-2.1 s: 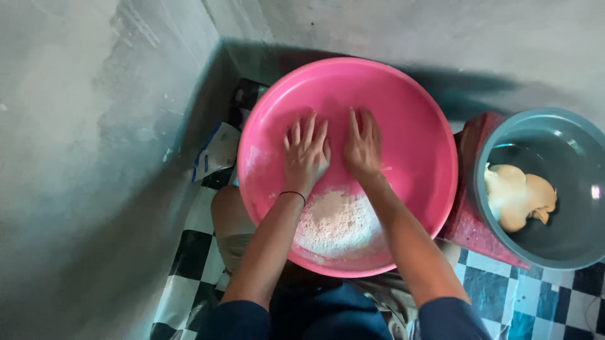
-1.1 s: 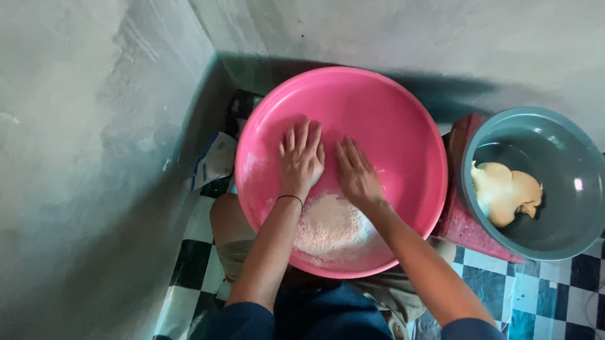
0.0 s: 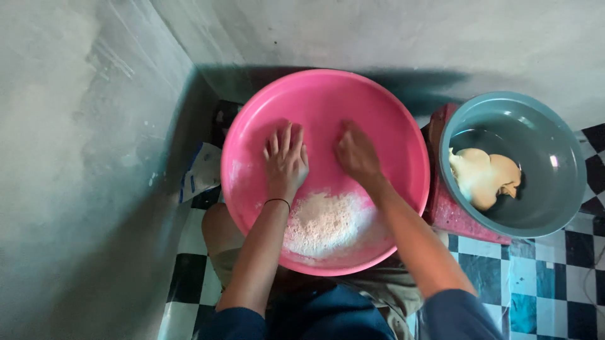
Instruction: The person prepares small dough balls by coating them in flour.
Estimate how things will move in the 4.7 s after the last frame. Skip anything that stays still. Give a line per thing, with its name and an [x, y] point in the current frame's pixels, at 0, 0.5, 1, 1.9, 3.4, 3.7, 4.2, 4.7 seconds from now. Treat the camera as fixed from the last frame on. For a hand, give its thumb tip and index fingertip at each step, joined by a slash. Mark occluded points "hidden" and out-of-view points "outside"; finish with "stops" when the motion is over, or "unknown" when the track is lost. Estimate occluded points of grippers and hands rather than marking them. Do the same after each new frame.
small pale dough piece: hidden hidden [333, 155] [332, 154] [330, 157] [327, 156] [327, 159] [328, 169]
right hand: [331, 147]/[331, 132] [332, 159]/[330, 142] [325, 173]/[327, 146] [328, 182]/[325, 156] [328, 175]/[325, 148] [318, 161]/[319, 143] [317, 165]/[323, 144] [327, 180]/[326, 156]

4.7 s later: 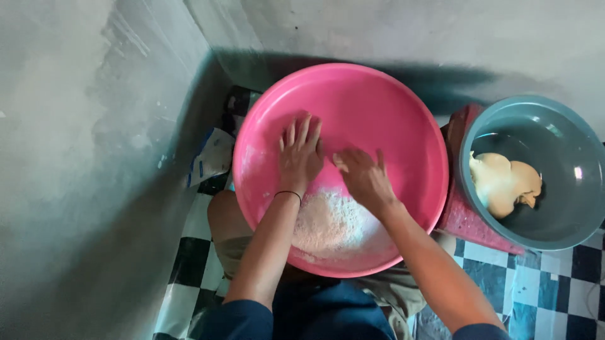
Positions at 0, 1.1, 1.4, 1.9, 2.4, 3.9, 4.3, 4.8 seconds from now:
small pale dough piece: [340, 161] [347, 154] [349, 150] [348, 155] [360, 151] [356, 156] [354, 153] [360, 152]
right hand: [338, 171]/[339, 147] [346, 148]/[342, 138] [358, 170]/[347, 146] [346, 171]/[346, 149] [339, 178]/[335, 157] [349, 178]/[355, 151] [345, 152]/[347, 138] [359, 171]/[354, 152]

